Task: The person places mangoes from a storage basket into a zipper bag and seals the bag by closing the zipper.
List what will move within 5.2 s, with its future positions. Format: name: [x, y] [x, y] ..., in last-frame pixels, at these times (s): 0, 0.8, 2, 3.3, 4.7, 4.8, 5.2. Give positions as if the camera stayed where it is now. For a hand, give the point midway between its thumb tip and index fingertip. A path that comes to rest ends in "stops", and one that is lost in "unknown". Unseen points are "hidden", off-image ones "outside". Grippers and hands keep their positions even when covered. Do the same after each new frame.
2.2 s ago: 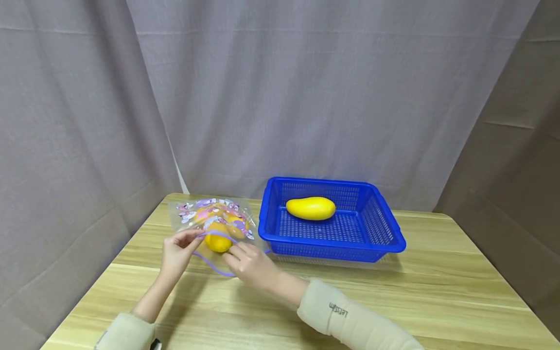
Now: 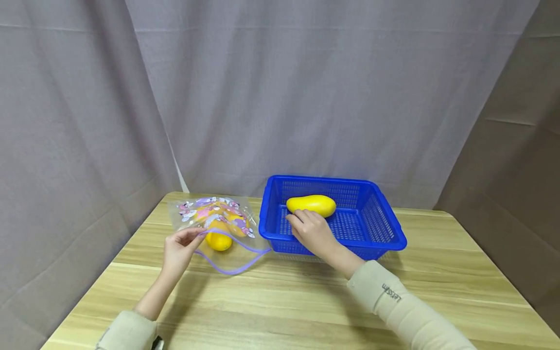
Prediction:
right hand: [299, 219] [311, 210] [324, 199] [324, 191] [322, 203] stops

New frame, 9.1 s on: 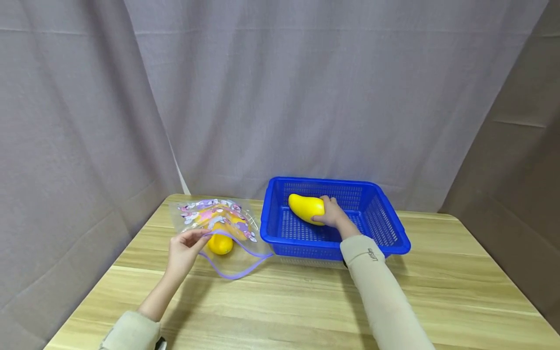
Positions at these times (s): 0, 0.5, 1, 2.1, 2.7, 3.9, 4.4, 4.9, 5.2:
right hand: [325, 207] [325, 206] [330, 206] [334, 203] [340, 204] [335, 204] [336, 204] [331, 207] [331, 205]

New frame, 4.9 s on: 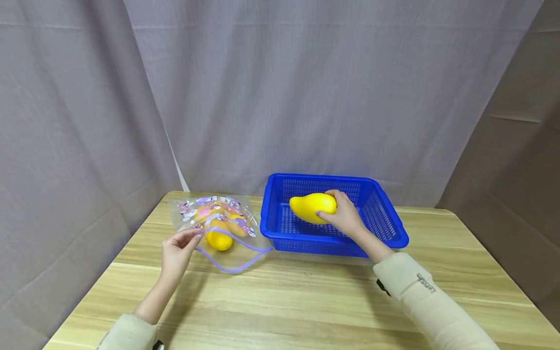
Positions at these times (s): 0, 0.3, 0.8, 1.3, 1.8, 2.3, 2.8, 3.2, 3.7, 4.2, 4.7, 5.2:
yellow mango: [314, 207] [315, 206] [317, 205] [315, 206] [311, 208] [303, 210] [294, 216] [290, 216] [287, 221] [283, 226] [272, 239] [261, 249]
right hand: [330, 202] [330, 201] [332, 200] [332, 203] [328, 207] [321, 212] [313, 218] [311, 220] [307, 224] [304, 229] [295, 238] [282, 248]

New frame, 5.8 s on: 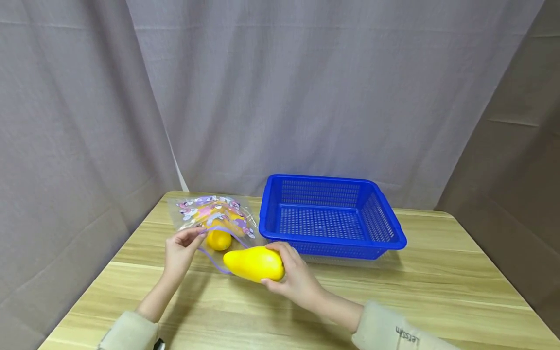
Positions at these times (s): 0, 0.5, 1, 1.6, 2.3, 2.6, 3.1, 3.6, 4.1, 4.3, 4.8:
yellow mango: [255, 263] [250, 268] [249, 269] [241, 268] [237, 265] [235, 263] [229, 262] [229, 247] [231, 244] [232, 244] [225, 242]
right hand: [273, 264] [265, 270] [260, 274] [253, 277] [249, 274] [247, 274] [242, 275] [237, 263] [239, 258] [240, 257] [234, 254]

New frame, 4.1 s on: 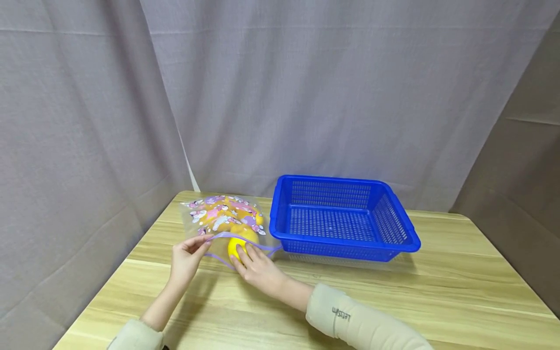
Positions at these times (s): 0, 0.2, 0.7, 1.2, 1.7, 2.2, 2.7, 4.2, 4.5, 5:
yellow mango: [242, 244] [243, 244] [236, 242] [226, 241] [227, 244] stops
left hand: [221, 238] [221, 238] [224, 238] [222, 241] [219, 245] [217, 246] [216, 254] [195, 268] [199, 273] [199, 272]
right hand: [249, 258] [251, 257] [245, 254] [240, 258] [239, 265] [238, 271] [235, 281] [229, 286] [226, 283] [212, 283]

